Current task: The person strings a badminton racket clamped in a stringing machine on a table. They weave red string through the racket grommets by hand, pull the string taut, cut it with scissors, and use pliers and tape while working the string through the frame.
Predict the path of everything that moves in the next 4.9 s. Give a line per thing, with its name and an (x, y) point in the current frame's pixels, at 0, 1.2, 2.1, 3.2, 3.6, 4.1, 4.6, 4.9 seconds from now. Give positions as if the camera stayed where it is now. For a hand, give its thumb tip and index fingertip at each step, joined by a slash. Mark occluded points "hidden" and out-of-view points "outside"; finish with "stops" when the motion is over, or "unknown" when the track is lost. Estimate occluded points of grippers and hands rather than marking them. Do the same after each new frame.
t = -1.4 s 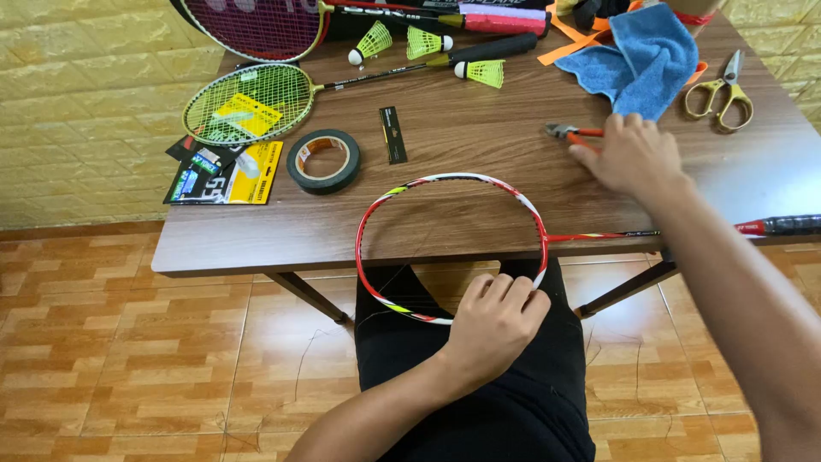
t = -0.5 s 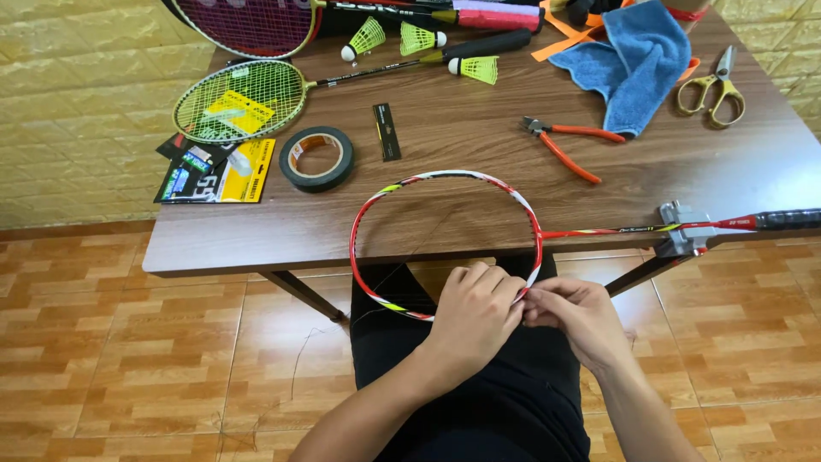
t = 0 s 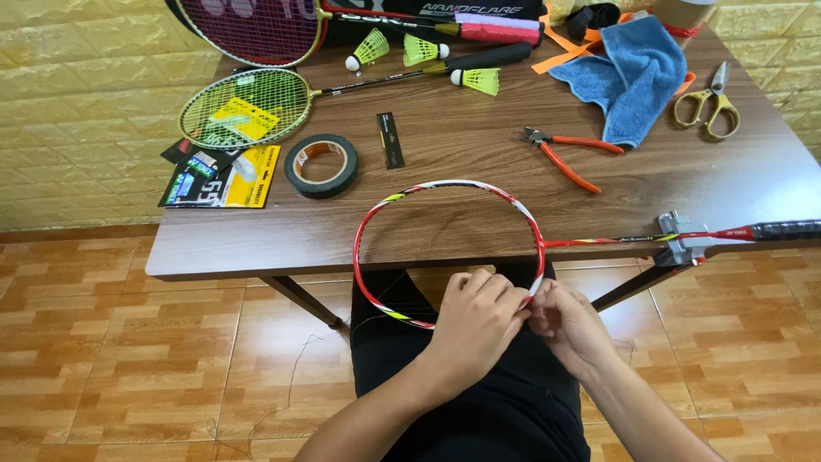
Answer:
thin dark racket string: (531, 300) (529, 297) (532, 297) (530, 302) (536, 303) (538, 306) (518, 306) (512, 310)
left hand: (526, 320)/(524, 301) (523, 292)/(518, 289) (524, 297)/(515, 292) (522, 291)/(523, 289) (525, 296)/(520, 291) (524, 293)/(517, 294) (499, 309)/(491, 305) (497, 321)/(489, 311)
right hand: (538, 294)/(542, 302) (536, 301)/(530, 300) (541, 304)/(534, 300) (541, 304)/(538, 305) (550, 308)/(546, 306) (606, 340)/(617, 344) (543, 306)/(534, 303) (536, 302)/(531, 305)

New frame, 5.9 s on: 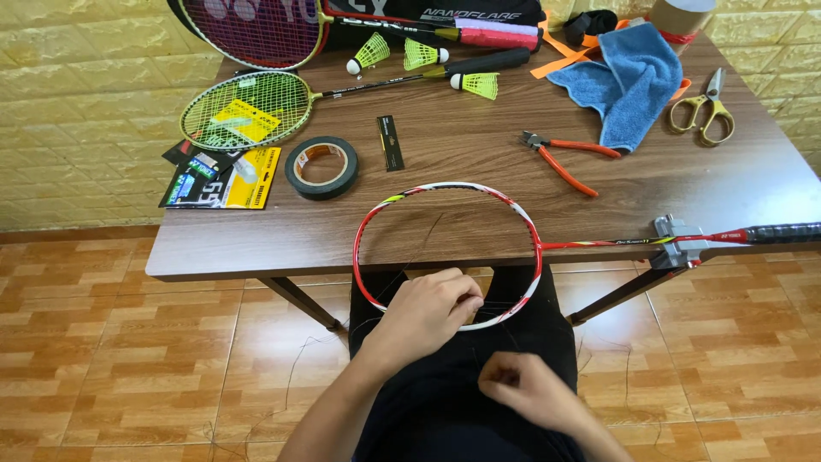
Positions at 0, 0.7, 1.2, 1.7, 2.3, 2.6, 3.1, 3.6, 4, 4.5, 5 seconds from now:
thin dark racket string: (488, 314) (443, 307) (452, 310) (452, 308) (449, 305) (450, 304) (453, 303) (451, 302) (423, 303) (416, 295) (498, 289)
left hand: (478, 303)/(473, 301) (363, 284)/(362, 284) (390, 313)/(394, 314) (394, 314)/(396, 316) (391, 311)/(392, 315) (390, 311)/(392, 316) (389, 310)/(395, 314) (392, 309)/(394, 313) (393, 309)/(393, 315) (387, 312)/(387, 316) (380, 315)/(380, 317)
right hand: (489, 385)/(487, 384) (516, 330)/(510, 332) (513, 324)/(510, 330) (516, 328)/(510, 327) (503, 325)/(499, 330) (515, 325)/(510, 324) (509, 333)/(508, 326) (513, 328)/(515, 323) (449, 303)/(454, 290) (440, 284)/(440, 276) (649, 244)/(647, 252)

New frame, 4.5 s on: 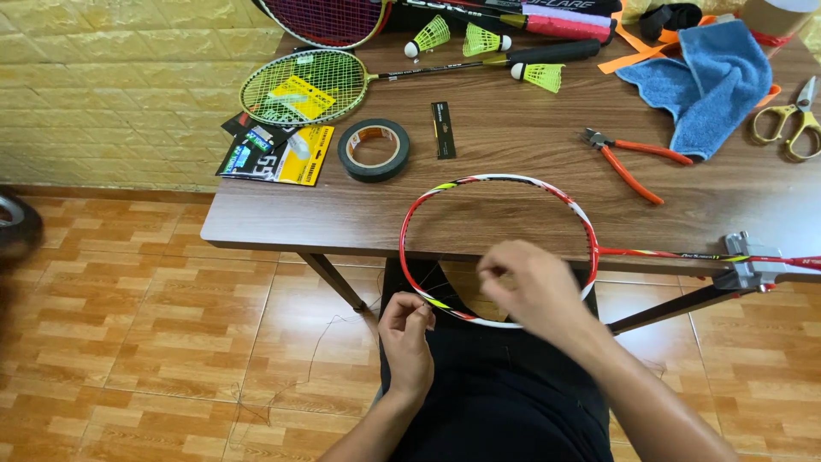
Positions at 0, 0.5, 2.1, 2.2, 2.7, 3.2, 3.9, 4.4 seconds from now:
orange-handled cutting pliers: (631, 158) (631, 158) (631, 158) (631, 158) (631, 158) (631, 158) (610, 148) (603, 134)
black tape roll: (373, 149) (373, 149) (373, 149) (373, 149) (373, 149) (373, 149) (422, 201) (423, 204)
thin dark racket string: (455, 293) (542, 294) (510, 412) (521, 416) hidden hidden hidden hidden
left hand: (423, 306)/(424, 310) (416, 309)/(416, 311) (504, 439)/(504, 433) (495, 427)/(496, 419) (444, 372)/(442, 365) (384, 237)/(379, 222) (394, 212)/(402, 186) (422, 199)/(428, 187)
right hand: (483, 284)/(483, 276) (716, 262)/(713, 271) unknown

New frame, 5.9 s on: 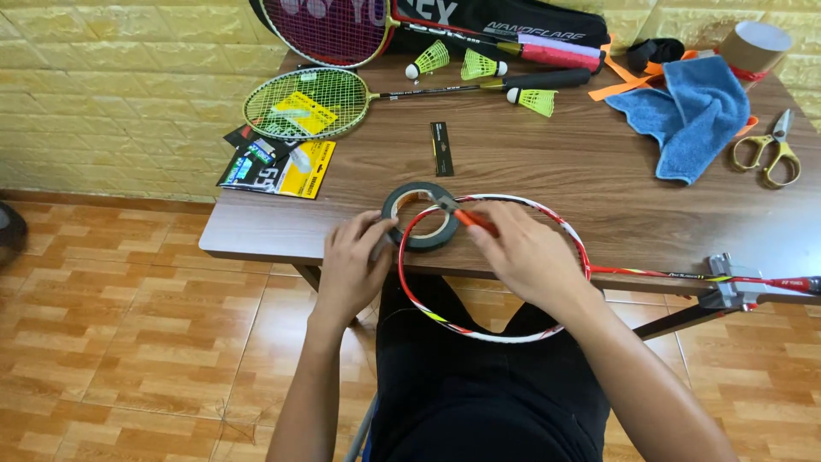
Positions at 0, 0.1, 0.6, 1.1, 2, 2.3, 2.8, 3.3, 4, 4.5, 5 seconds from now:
orange-handled cutting pliers: (467, 218) (504, 203) (617, 236) (548, 210) (532, 204) (534, 198) (528, 205) (528, 199) (530, 254) (454, 241) (430, 264)
black tape roll: (419, 216) (420, 215) (468, 206) (485, 223) (479, 215) (478, 221) (478, 220) (479, 219) (456, 200) (409, 234) (412, 239)
left hand: (389, 249)/(389, 216) (395, 249)/(392, 218) (429, 204)/(438, 194) (489, 194)/(487, 193) (479, 196)/(472, 195) (480, 196)/(473, 194) (481, 197)/(475, 195) (479, 199)/(473, 197) (450, 193)/(439, 197) (399, 226)/(386, 237) (415, 305)/(363, 227)
right hand: (479, 231)/(481, 212) (518, 225)/(518, 208) (632, 258)/(622, 246) (544, 216)/(562, 206) (531, 216)/(540, 197) (536, 215)/(545, 195) (529, 224)/(544, 208) (526, 217)/(544, 207) (531, 274)/(540, 253) (462, 265)/(473, 236) (434, 279)/(440, 249)

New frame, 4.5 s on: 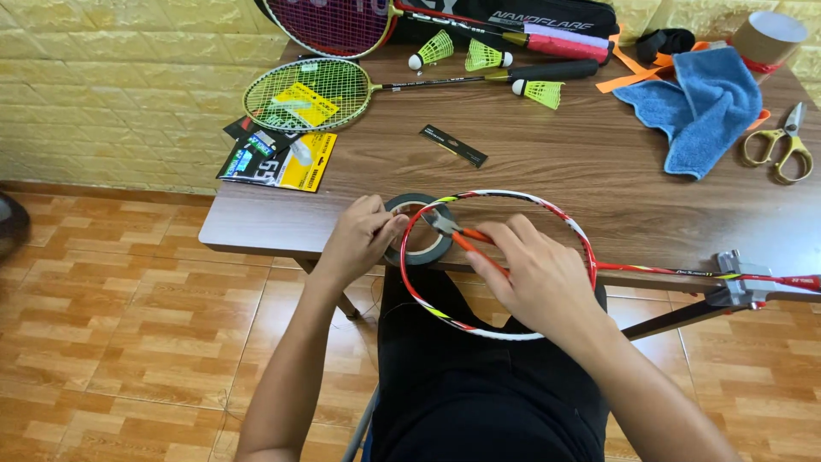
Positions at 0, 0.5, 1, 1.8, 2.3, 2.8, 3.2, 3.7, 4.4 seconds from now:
orange-handled cutting pliers: (463, 236) (440, 258) (437, 248) (445, 264) (587, 303) (640, 333) (622, 205) (621, 195) (621, 195)
black tape roll: (416, 228) (420, 233) (419, 235) (421, 243) (434, 252) (428, 254) (361, 251) (387, 168) (387, 168)
left hand: (406, 221)/(392, 232) (422, 301)/(369, 221) (424, 297)/(377, 221) (423, 305)/(374, 222) (403, 290)/(373, 255) (381, 269)/(403, 270) (320, 255)/(337, 253) (373, 190)/(348, 168) (528, 357)/(491, 351)
right hand: (471, 261)/(482, 232) (442, 275)/(448, 244) (444, 268)/(448, 240) (451, 286)/(455, 257) (584, 328)/(582, 296) (650, 343)/(632, 321) (616, 223)/(642, 198) (506, 207)/(525, 194) (512, 195)/(526, 191)

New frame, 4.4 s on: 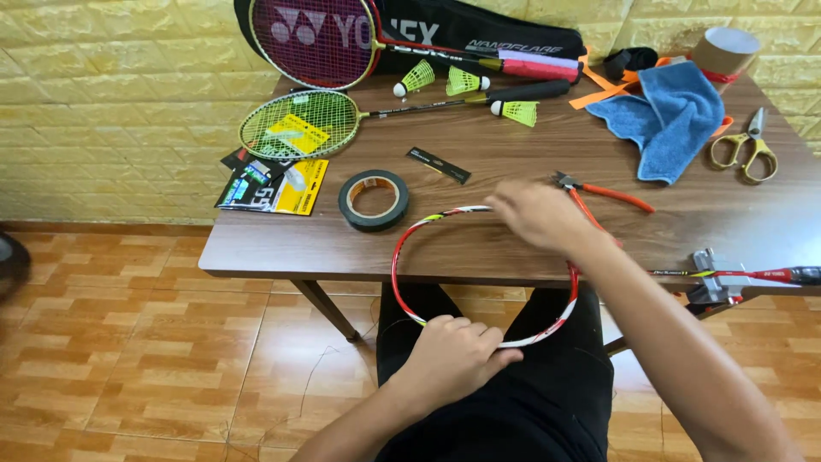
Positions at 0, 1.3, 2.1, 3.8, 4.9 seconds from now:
gold-handled scissors: (747, 146) (728, 153) (726, 154) (525, 395) (539, 364)
left hand: (517, 353)/(482, 349) (557, 250)/(550, 249) (553, 255)/(550, 253) (491, 367)/(502, 365) (481, 383)/(490, 381)
right hand: (495, 201)/(508, 197) (690, 178)/(747, 180) (683, 176)/(740, 170) (558, 432)/(552, 458) (593, 398)/(592, 355)

